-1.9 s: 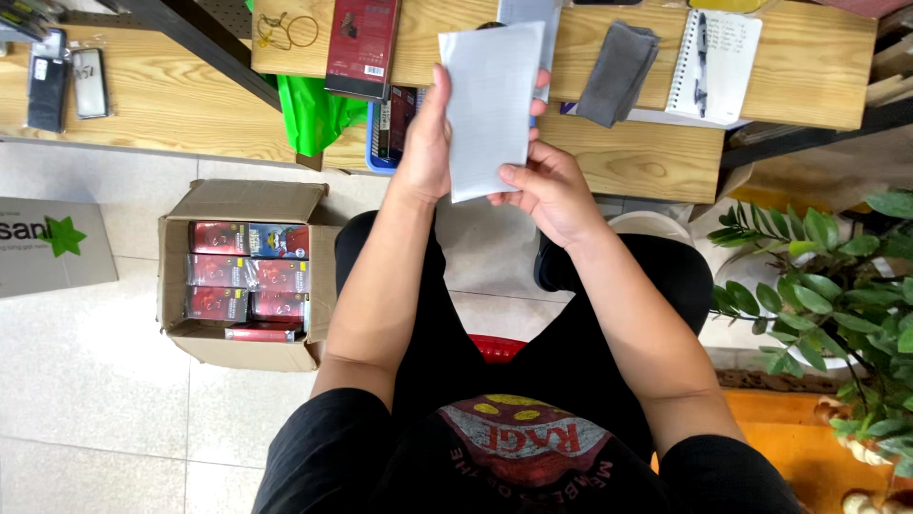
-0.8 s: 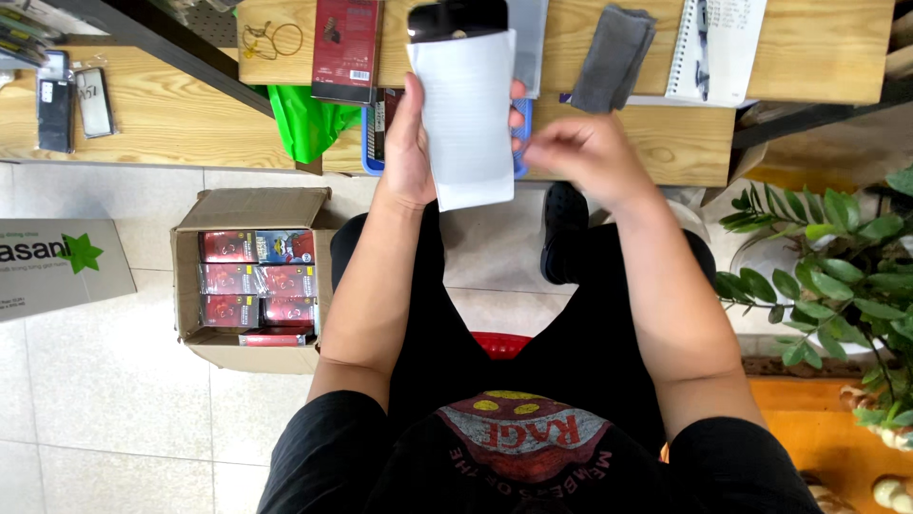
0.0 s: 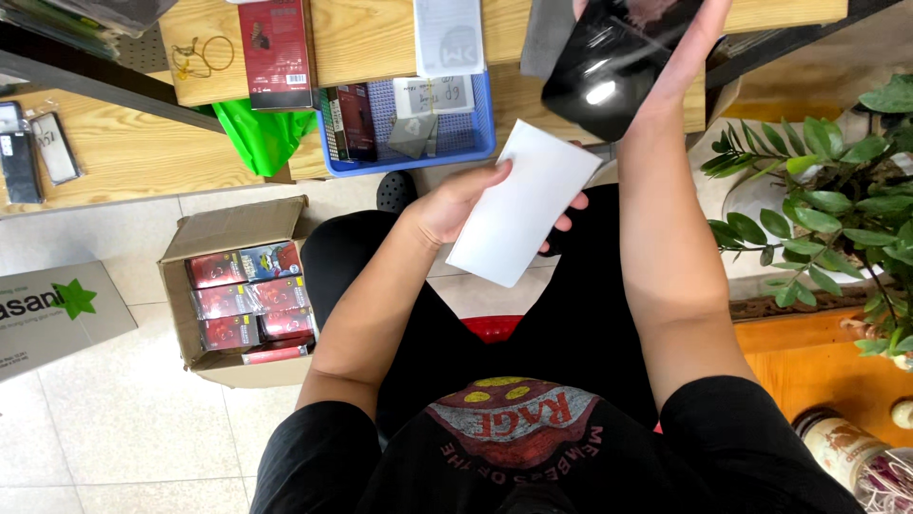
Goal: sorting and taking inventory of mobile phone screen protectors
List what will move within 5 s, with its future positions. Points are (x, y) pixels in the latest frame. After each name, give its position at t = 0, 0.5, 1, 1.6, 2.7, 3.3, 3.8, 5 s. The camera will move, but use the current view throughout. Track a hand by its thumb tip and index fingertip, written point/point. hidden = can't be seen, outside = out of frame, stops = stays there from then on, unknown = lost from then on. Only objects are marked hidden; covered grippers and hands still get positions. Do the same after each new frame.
white protective sleeve: (522, 203) (501, 170) (478, 147) (453, 126) (426, 112) (362, 99) (366, 98) (396, 102)
black screen protector with wing logo: (628, 50) (496, 137) (476, 147) (454, 130) (427, 119) (375, 100) (369, 101) (402, 109)
left hand: (510, 166)/(574, 175) (448, 112)/(540, 115) (429, 115)/(503, 96) (405, 99)/(481, 76) (378, 92)/(414, 78) (309, 72)/(377, 33) (305, 72)/(382, 34) (337, 65)/(428, 53)
right hand: outside/(550, 1) (559, 53)/(499, 24) (542, 48)/(493, 32) (515, 80)/(503, 21) (468, 145)/(459, 54) (410, 245)/(369, 188) (445, 186)/(417, 111) (427, 221)/(381, 159)

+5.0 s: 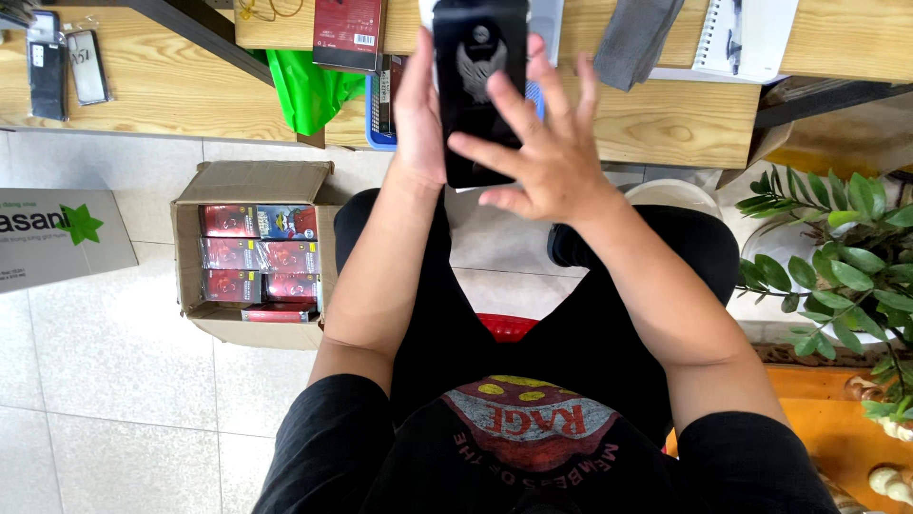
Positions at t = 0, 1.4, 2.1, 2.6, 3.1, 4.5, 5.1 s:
white protective sleeve: (478, 83) (530, 112) (515, 106) (527, 111) (529, 112) (502, 94) (464, 67)
black screen protector with wing logo: (482, 91) (525, 121) (518, 111) (526, 118) (530, 119) (504, 107) (466, 76)
left hand: (428, 34)/(522, 38) (491, 62)/(552, 61) (469, 58)/(555, 66) (490, 64)/(546, 64) (494, 60)/(549, 62) (463, 38)/(529, 54) (409, 21)/outside
right hand: (484, 208)/(450, 138) (544, 134)/(575, 28) (570, 109)/(576, 10) (553, 125)/(548, 32) (539, 133)/(529, 44) (559, 123)/(555, 24) (541, 135)/(505, 70)

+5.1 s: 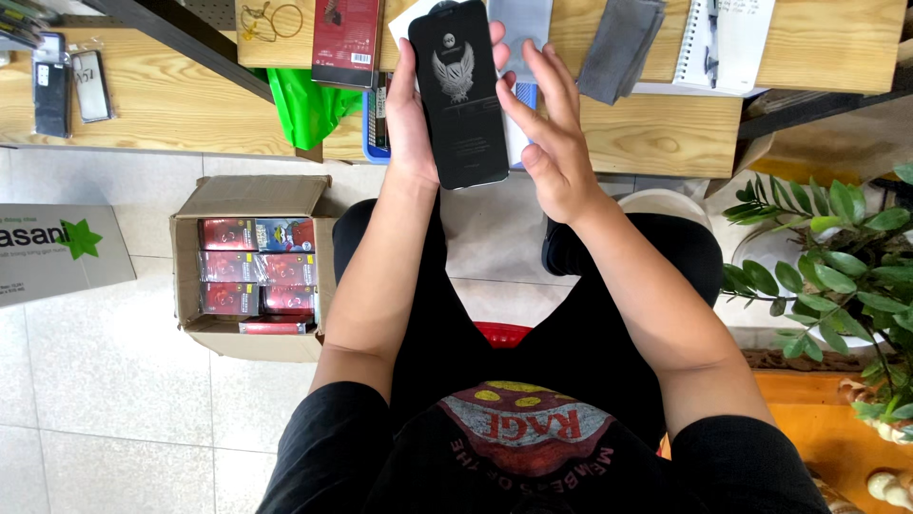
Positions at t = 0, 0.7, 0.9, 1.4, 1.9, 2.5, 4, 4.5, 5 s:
white protective sleeve: (458, 86) (431, 74) (437, 83) (431, 82) (439, 85) (443, 89) (418, 84) (481, 111) (519, 95)
black screen protector with wing logo: (459, 94) (426, 70) (438, 60) (443, 60) (450, 56) (456, 60) (432, 66) (501, 108) (536, 122)
left hand: (405, 44)/(484, 23) (354, 52)/(418, 18) (362, 42)/(424, 13) (371, 48)/(375, 15) (375, 49)/(387, 20) (383, 53)/(384, 31) (388, 29)/(373, 11) (488, 64)/(484, 25) (557, 155)/(510, 27)
right hand: (530, 149)/(496, 88) (521, 160)/(495, 97) (535, 149)/(517, 80) (520, 182)/(495, 105) (534, 130)/(535, 62) (513, 168)/(505, 89) (493, 173)/(481, 103) (511, 142)/(493, 80) (587, 111)/(539, 68)

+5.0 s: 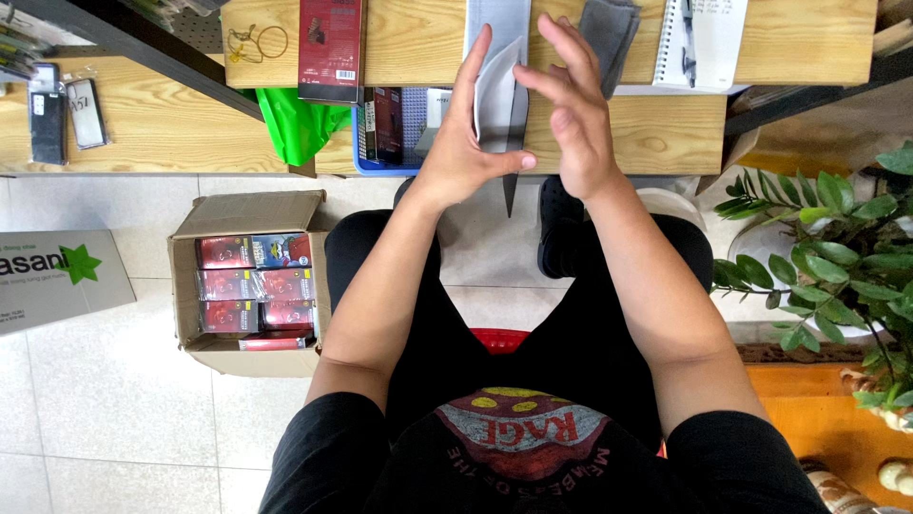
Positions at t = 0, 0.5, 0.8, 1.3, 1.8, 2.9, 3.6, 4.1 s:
white protective sleeve: (498, 103) (464, 112) (449, 111) (447, 111) (446, 109) (452, 110) (443, 107) (437, 96)
black screen protector with wing logo: (516, 128) (484, 129) (457, 116) (456, 108) (455, 107) (467, 117) (456, 110) (473, 93)
left hand: (539, 160)/(485, 38) (455, 130)/(504, 59) (401, 101)/(485, 49) (403, 83)/(485, 45) (400, 78)/(480, 47) (417, 94)/(492, 65) (406, 82)/(475, 49) (453, 80)/(471, 41)
right hand: (562, 116)/(515, 76) (598, 74)/(538, 55) (584, 75)/(529, 63) (542, 86)/(539, 89) (545, 93)/(535, 99) (533, 100)/(520, 107) (533, 94)/(522, 97) (499, 125)/(523, 49)

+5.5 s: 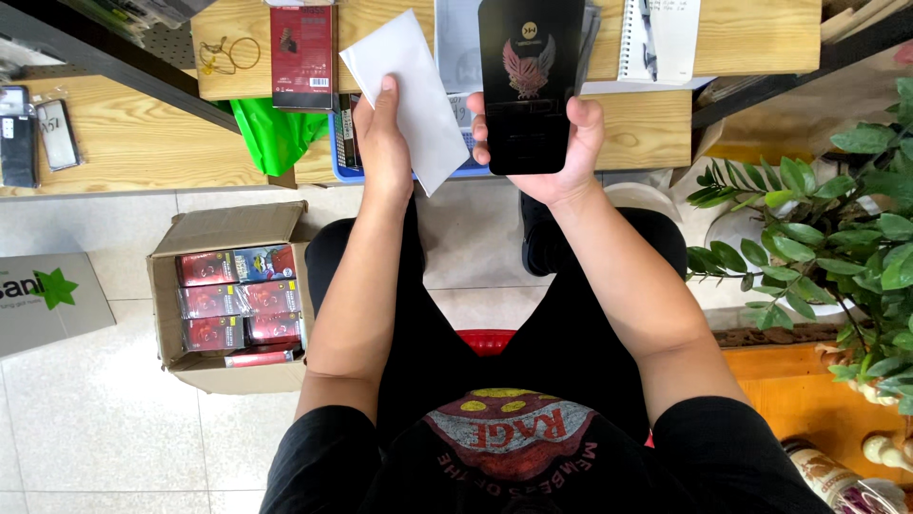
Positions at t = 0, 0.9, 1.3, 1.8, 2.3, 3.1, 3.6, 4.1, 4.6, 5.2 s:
white protective sleeve: (408, 100) (419, 102) (420, 100) (421, 101) (423, 101) (421, 99) (438, 104) (441, 109) (447, 115) (484, 146)
black screen protector with wing logo: (529, 79) (526, 77) (522, 76) (523, 79) (523, 78) (513, 76) (464, 91) (442, 120) (451, 126) (485, 152)
left hand: (387, 80)/(407, 73) (396, 73)/(420, 73) (401, 70)/(431, 68) (400, 73)/(427, 76) (403, 75)/(430, 79) (403, 75)/(427, 83) (436, 87)/(451, 58) (386, 87)/(470, 66) (398, 91)/(486, 81) (456, 96)/(478, 90)
right hand: (572, 104)/(507, 58) (577, 64)/(509, 54) (573, 63)/(500, 58) (575, 78)/(496, 71) (575, 71)/(495, 64) (563, 60)/(481, 61) (450, 142)/(493, 62) (548, 63)/(547, 102) (537, 103)/(555, 125) (546, 96)/(545, 26)

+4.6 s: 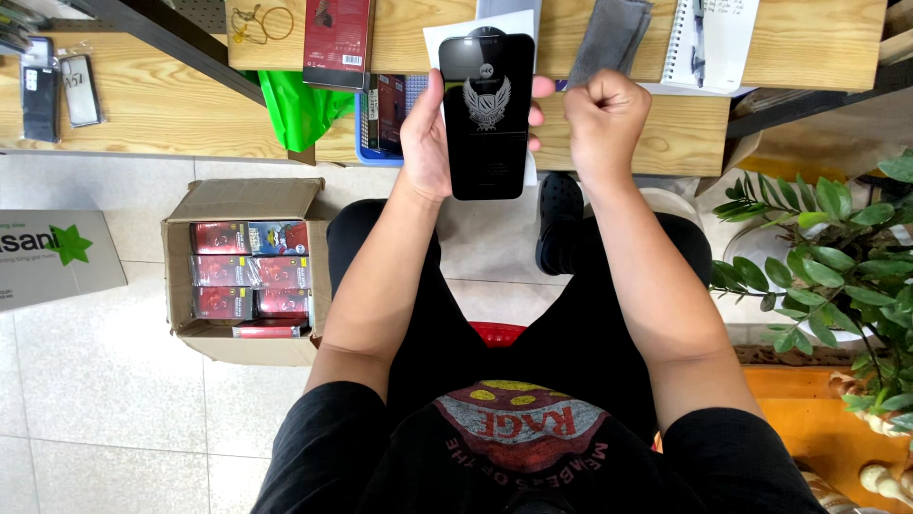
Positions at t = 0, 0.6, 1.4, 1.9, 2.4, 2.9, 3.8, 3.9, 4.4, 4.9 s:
white protective sleeve: (484, 103) (516, 138) (520, 160) (503, 157) (536, 190) (543, 155) (539, 40) (538, 34) (503, 15) (495, 36)
black screen protector with wing logo: (486, 114) (517, 144) (569, 140) (668, 88) (647, 89) (561, 112) hidden hidden hidden hidden
stack of sleeved screen protectors: (511, 9) (511, 9) (511, 9) (511, 9) (511, 9) (511, 9) (511, 9) (511, 9) (489, 5) (487, 35)
left hand: (436, 73)/(528, 70) (495, 83)/(515, 78) (513, 110)/(538, 131) (527, 136)/(509, 146) (557, 166)/(552, 180) (544, 114)/(535, 140) (519, 97)/(481, 61) (506, 73)/(470, 47) (495, 46)/(468, 24) (487, 64)/(474, 65)
right hand: (575, 97)/(592, 122) (591, 91)/(599, 16) (634, 119)/(583, 17) (789, 31)/(684, 12) (759, 29)/(636, 16) (650, 26)/(590, 25) (550, 56)/(549, 64) (547, 53)/(542, 57) (515, 44)/(521, 65) (507, 66)/(512, 60)

